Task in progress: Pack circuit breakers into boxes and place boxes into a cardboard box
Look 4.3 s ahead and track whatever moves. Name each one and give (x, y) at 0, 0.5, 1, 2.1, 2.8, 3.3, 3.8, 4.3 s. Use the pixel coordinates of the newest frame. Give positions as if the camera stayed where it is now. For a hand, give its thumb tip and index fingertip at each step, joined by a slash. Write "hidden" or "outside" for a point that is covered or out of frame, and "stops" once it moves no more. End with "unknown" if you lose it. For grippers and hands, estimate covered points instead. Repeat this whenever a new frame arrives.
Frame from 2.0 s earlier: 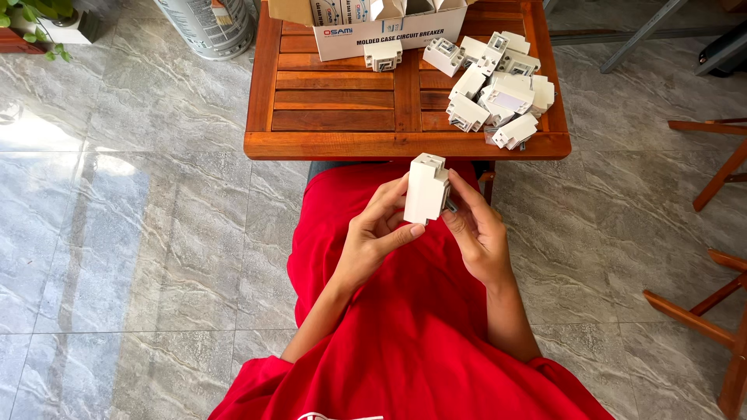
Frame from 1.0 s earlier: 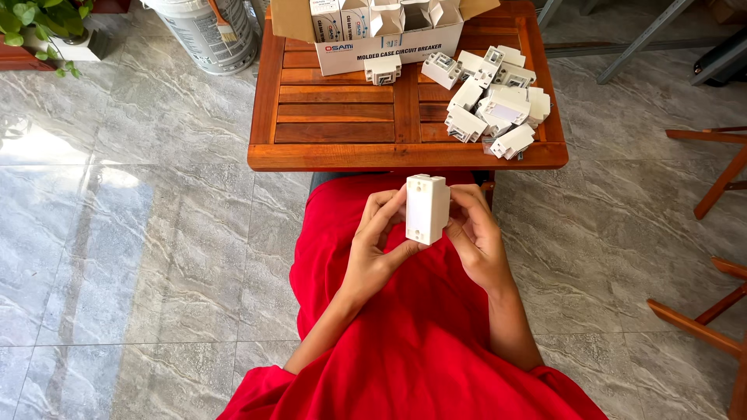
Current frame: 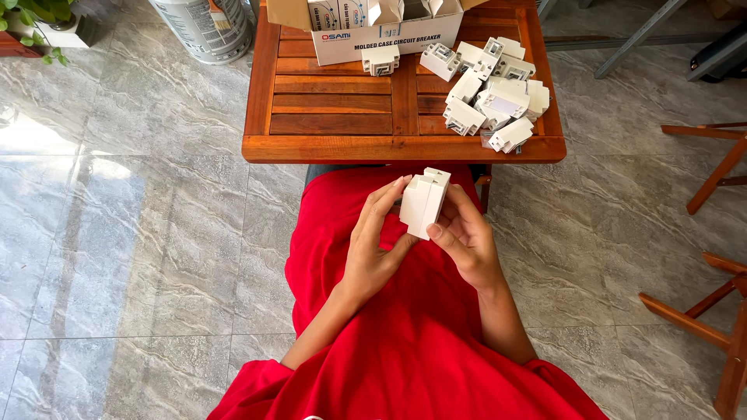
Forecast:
white circuit breaker: (424, 204) (428, 202) (429, 218) (418, 211) (427, 209) (434, 203) (448, 193) (381, 136)
small white printed box: hidden hidden hidden hidden hidden hidden outside (387, 115)
left hand: (425, 231)/(402, 180) (426, 234)/(408, 182) (420, 226)/(417, 189) (435, 241)/(415, 177) (438, 250)/(443, 186) (343, 2)/outside outside (402, 141)/(377, 99)
right hand: (429, 228)/(434, 181) (442, 221)/(451, 169) (427, 231)/(434, 204) (436, 206)/(412, 190) (426, 219)/(415, 203) (435, 214)/(427, 191) (447, 206)/(443, 181) (377, 153)/(396, 121)

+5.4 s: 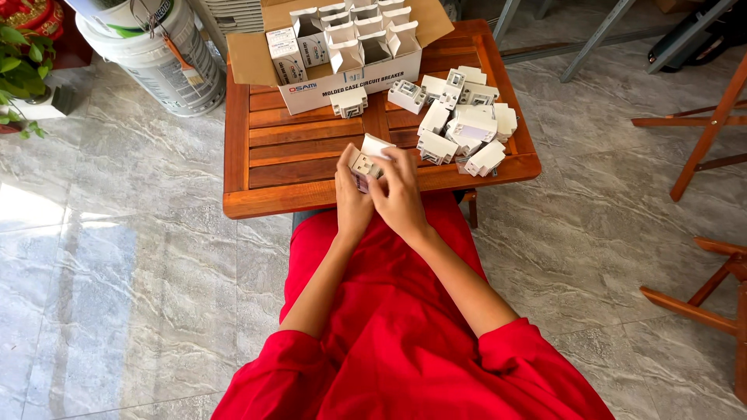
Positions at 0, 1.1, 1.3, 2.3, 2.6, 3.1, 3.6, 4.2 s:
small clear bag of screws: (463, 166) (463, 166) (461, 163) (371, 153) hidden hidden hidden hidden
left hand: (386, 181)/(349, 145) (376, 183)/(354, 158) (376, 182)/(354, 158) (372, 182)/(353, 159) (373, 182)/(354, 160) (369, 179)/(357, 157) (362, 168)/(344, 151) (364, 170)/(360, 163)
right hand: (370, 175)/(369, 160) (456, 175)/(463, 166) (461, 168)/(466, 163) (372, 151)/(374, 151) (361, 167)/(376, 163) (379, 160)/(379, 133) (370, 162)/(366, 152) (374, 169)/(367, 158)

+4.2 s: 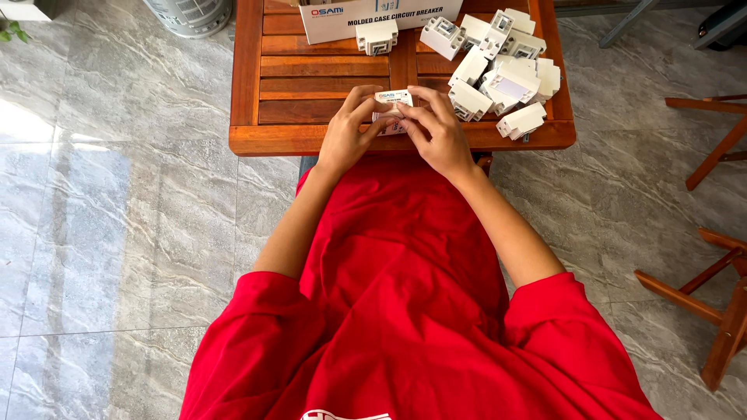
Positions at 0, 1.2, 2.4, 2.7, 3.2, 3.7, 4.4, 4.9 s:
white circuit breaker: (376, 37) (376, 37) (395, 98) (401, 108) (403, 123) (429, 153) (428, 174) (444, 199)
small white printed box: (392, 111) outside hidden hidden hidden hidden hidden outside
left hand: (391, 120)/(387, 110) outside (406, 125)/(385, 81) (397, 135)/(392, 89) (401, 148)/(389, 102) (436, 188)/(414, 127) (437, 217)/(419, 146) (447, 250)/(437, 169)
right hand: (402, 119)/(397, 106) (394, 82)/(392, 64) (405, 103)/(407, 80) (397, 131)/(415, 92) (397, 146)/(415, 105) (423, 183)/(447, 136) (425, 207)/(448, 156) (442, 230)/(464, 179)

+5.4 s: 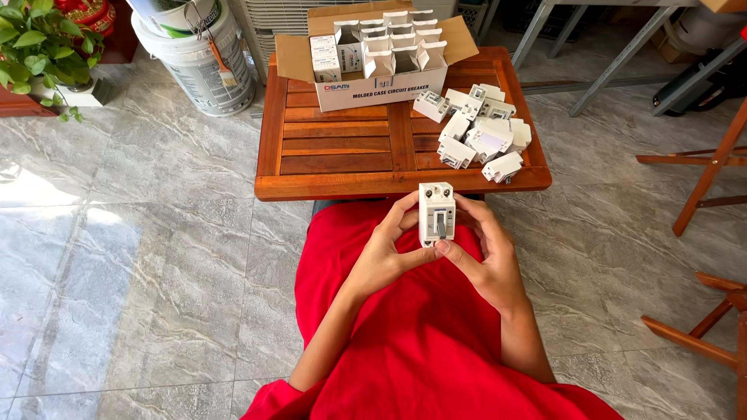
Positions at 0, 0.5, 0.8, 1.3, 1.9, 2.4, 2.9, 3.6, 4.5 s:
white circuit breaker: (437, 213) (439, 216) (446, 225) (449, 225) (446, 216) (441, 220) (450, 215) (438, 207) (442, 214)
left hand: (444, 258)/(430, 189) (440, 254)/(432, 191) (448, 257)/(444, 204) (452, 263)/(444, 204) (453, 254)/(441, 196) (447, 250)/(437, 198) (436, 235)/(436, 198) (439, 241)/(421, 189) (448, 245)/(423, 188)
right hand: (440, 243)/(456, 197) (434, 247)/(459, 196) (436, 252)/(458, 209) (441, 242)/(459, 200) (444, 239)/(443, 230) (441, 252)/(455, 205) (469, 227)/(465, 185) (470, 219)/(460, 203) (460, 218)/(449, 192)

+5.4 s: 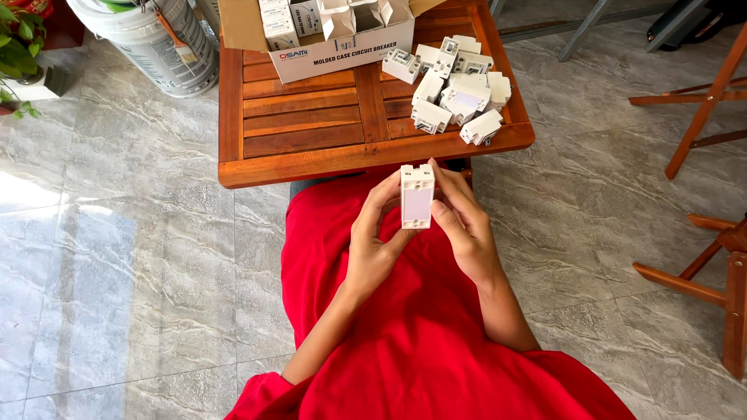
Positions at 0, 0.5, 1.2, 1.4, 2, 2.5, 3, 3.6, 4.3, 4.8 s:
white circuit breaker: (417, 196) (418, 199) (413, 205) (416, 204) (419, 203) (405, 197) (417, 190) (438, 178) (393, 135) (351, 112)
small white printed box: (337, 24) (337, 24) (337, 24) hidden hidden hidden hidden (336, 21) (351, 116) (352, 126)
left hand: (423, 223)/(397, 172) (420, 223)/(400, 178) (413, 218)/(407, 181) (414, 219)/(408, 183) (423, 224)/(402, 189) (410, 217)/(405, 197) (397, 211)/(429, 201) (363, 39)/(339, 29) (377, 131)/(346, 103) (372, 135)/(346, 111)
right hand: (436, 202)/(430, 162) (437, 202)/(433, 167) (418, 219)/(420, 194) (419, 217)/(421, 194) (429, 216)/(430, 178) (421, 218)/(411, 171) (439, 192)/(427, 167) (450, 180)/(448, 159) (397, 145)/(411, 108) (353, 127)/(361, 101)

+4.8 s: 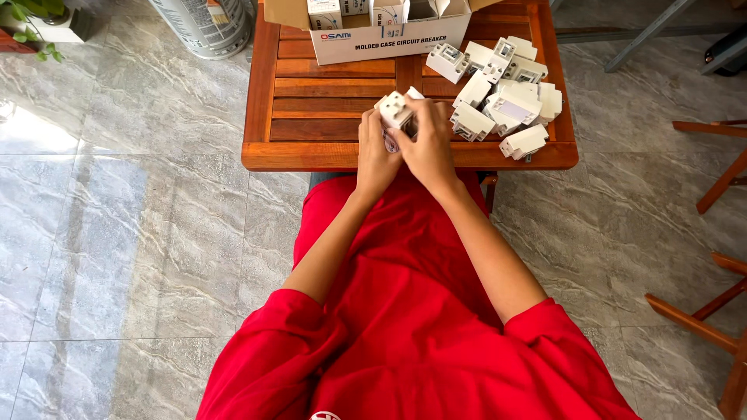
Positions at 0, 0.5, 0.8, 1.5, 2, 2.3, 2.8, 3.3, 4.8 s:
white circuit breaker: (394, 111) (395, 120) (398, 127) (388, 118) (389, 117) (390, 121) (390, 122) (389, 126) hidden
small clear bag of screws: hidden hidden hidden hidden hidden (530, 82) (462, 77) (403, 115) hidden
white circuit breaker: (515, 106) (515, 106) (515, 106) (515, 106) (508, 100) (494, 108) stops
left hand: (411, 137)/(389, 108) (411, 141)/(391, 106) (420, 138)/(397, 113) (418, 139)/(367, 91) (417, 140)/(375, 92) (414, 143)/(379, 98) (414, 144)/(379, 100) (422, 156)/(366, 106) (396, 131)/(367, 83)
right hand: (394, 127)/(407, 101) (394, 136)/(399, 133) (427, 138)/(422, 130) (545, 124)/(550, 101) (534, 109)/(530, 104) (544, 80)/(541, 77) (460, 83)/(459, 60) (406, 107)/(399, 105) (403, 122)/(406, 93)

